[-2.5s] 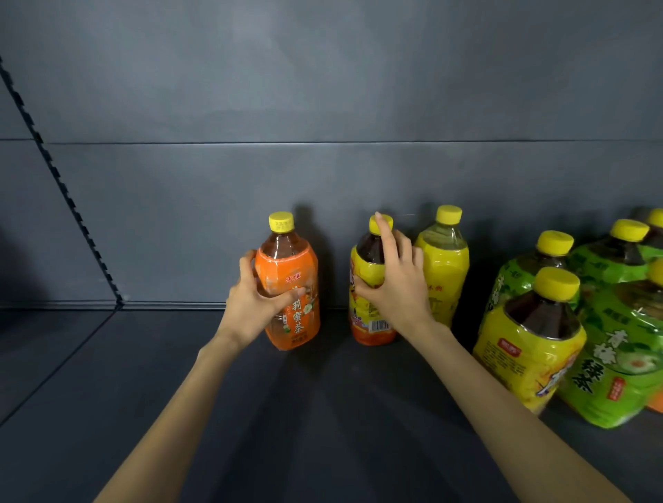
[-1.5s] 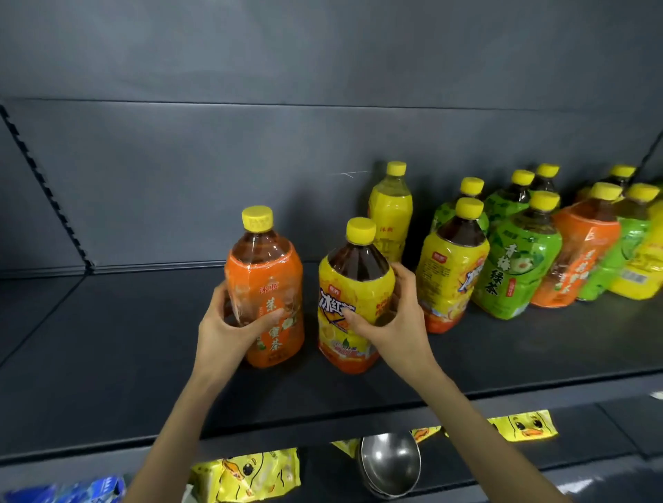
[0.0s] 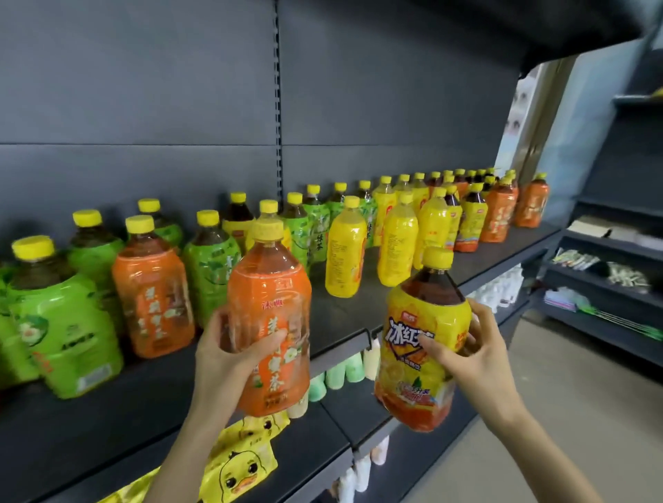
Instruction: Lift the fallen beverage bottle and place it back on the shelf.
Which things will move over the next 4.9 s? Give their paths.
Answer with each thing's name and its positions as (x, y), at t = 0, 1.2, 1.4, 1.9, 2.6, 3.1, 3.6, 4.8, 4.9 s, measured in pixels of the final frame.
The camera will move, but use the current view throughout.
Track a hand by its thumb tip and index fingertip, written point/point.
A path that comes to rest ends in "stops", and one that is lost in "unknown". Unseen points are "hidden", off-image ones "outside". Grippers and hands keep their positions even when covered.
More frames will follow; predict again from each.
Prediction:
orange jasmine honey tea bottle: (269, 325) (525, 251) (533, 241) (535, 217) (544, 207) (519, 211) (504, 206) stops
yellow-label iced black tea bottle: (423, 344) (594, 255) (593, 247) (576, 224) (558, 205) (538, 204) (520, 202) (514, 204) (514, 204)
left hand: (282, 343)/(249, 297) (550, 255)/(499, 240) (552, 245)/(512, 231) (550, 219)/(518, 209) (556, 211)/(529, 203) (530, 213)/(500, 208) (514, 208)/(486, 205) (543, 274)/(526, 272) (542, 286)/(529, 279)
right hand: (421, 343)/(446, 303) (591, 255)/(601, 235) (588, 245)/(599, 229) (572, 223)/(581, 210) (554, 205)/(557, 192) (541, 206)/(534, 192) (523, 204)/(516, 195) (561, 249)/(543, 246) (563, 252)/(544, 249)

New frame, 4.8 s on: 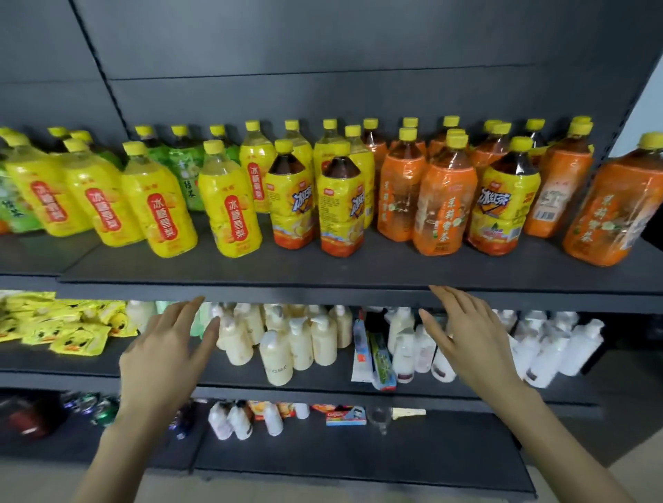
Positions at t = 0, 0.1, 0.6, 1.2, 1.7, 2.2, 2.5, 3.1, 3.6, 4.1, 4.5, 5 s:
left hand: (215, 318)/(200, 302) (175, 331)/(162, 309) (58, 319)/(51, 301) outside outside outside outside outside outside outside outside outside
right hand: (425, 312)/(435, 294) (394, 317)/(407, 297) (270, 299)/(292, 286) (160, 263)/(188, 257) outside/(45, 253) outside outside outside outside outside outside outside

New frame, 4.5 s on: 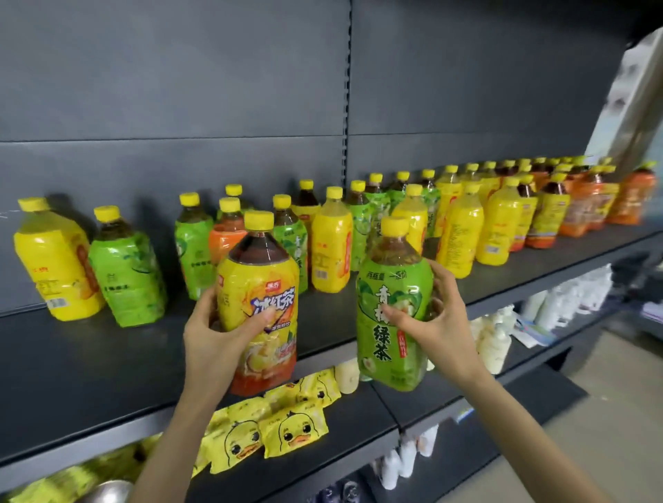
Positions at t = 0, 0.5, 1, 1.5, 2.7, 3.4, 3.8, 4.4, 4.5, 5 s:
yellow-label iced black tea bottle: (259, 309) (409, 293) (494, 256) (559, 246) (560, 224) (543, 219) stops
green plum tea bottle: (394, 309) (558, 308) (596, 272) (654, 261) (611, 211) (579, 209) stops
left hand: (271, 317)/(241, 282) (443, 294)/(397, 261) (522, 254)/(483, 230) (589, 241)/(550, 219) (585, 222)/(552, 208) (567, 220)/(531, 216) (574, 247)/(553, 237) (617, 297)/(594, 289) (620, 305)/(598, 296) (572, 347)/(542, 339)
right hand: (382, 314)/(413, 261) (562, 308)/(576, 262) (593, 268)/(613, 239) (644, 258)/outside (608, 210)/(616, 189) (584, 213)/(584, 192) (603, 231)/(590, 218) (651, 259)/(623, 254) (653, 262)/(625, 253) (614, 287)/(586, 280)

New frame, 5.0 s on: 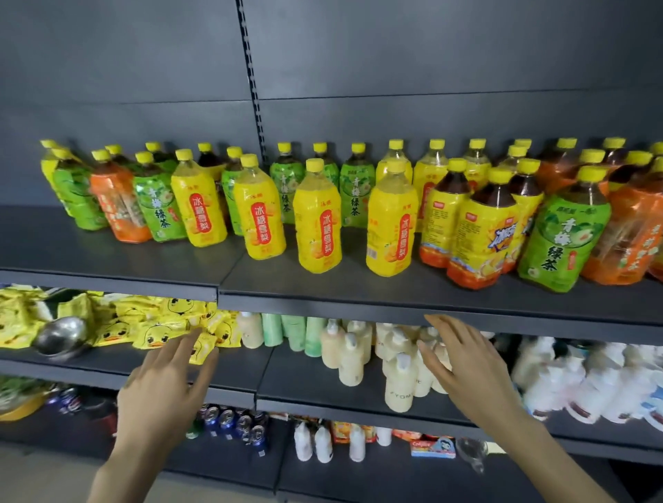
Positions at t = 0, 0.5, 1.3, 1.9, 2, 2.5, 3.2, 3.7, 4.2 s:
orange jasmine honey tea bottle: (120, 199) (120, 199) (120, 199) (120, 199) (120, 199) (120, 198) (105, 206) (83, 218) (63, 235)
green plum tea bottle: (160, 199) (160, 199) (160, 199) (160, 199) (160, 199) (158, 199) (133, 213) (107, 225) (113, 269)
left hand: (214, 358)/(198, 336) (152, 304)/(141, 286) (8, 281)/(11, 275) (45, 212)/(55, 209) (61, 197)/(66, 187) (101, 187)/(106, 163) (79, 210)/(87, 181) (47, 220)/(68, 199) (15, 232)/(48, 213)
right hand: (422, 344)/(427, 326) (309, 283)/(322, 271) (136, 278)/(167, 270) (109, 213)/(135, 201) (108, 198)/(134, 184) (132, 192)/(143, 161) (99, 212)/(128, 179) (63, 223)/(103, 189) (64, 261)/(101, 221)

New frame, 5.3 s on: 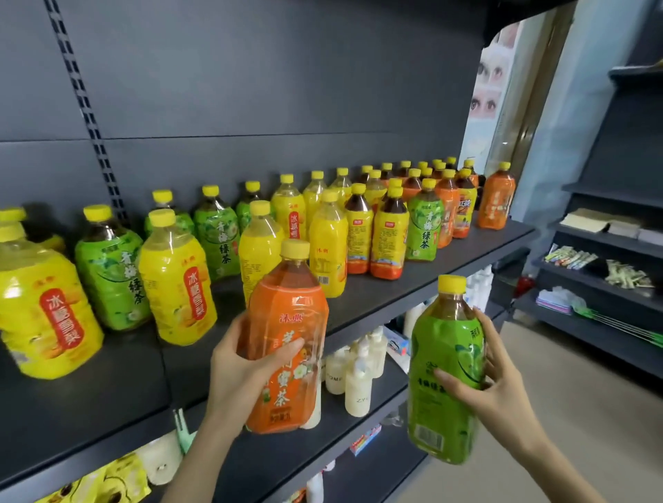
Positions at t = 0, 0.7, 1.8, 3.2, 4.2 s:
orange jasmine honey tea bottle: (286, 341) (332, 265) (310, 254) stops
green plum tea bottle: (446, 373) (394, 258) (352, 244) stops
left hand: (300, 350)/(270, 309) (361, 264)/(316, 242) (329, 282)/(310, 251) outside outside
right hand: (437, 383)/(468, 308) (389, 260)/(410, 214) (357, 266)/(372, 228) (329, 409)/(316, 393) outside

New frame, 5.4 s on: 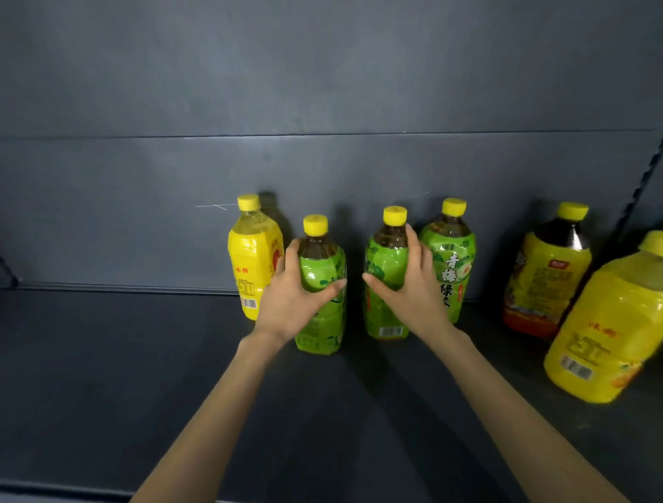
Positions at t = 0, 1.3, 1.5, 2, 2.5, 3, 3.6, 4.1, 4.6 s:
green plum tea bottle: (320, 288) (309, 493) outside outside hidden outside outside outside outside
green plum tea bottle: (388, 277) outside outside outside hidden outside outside outside outside
left hand: (345, 281)/(304, 237) outside/(280, 449) outside outside unknown
right hand: (365, 273)/(406, 223) outside/(580, 467) outside unknown

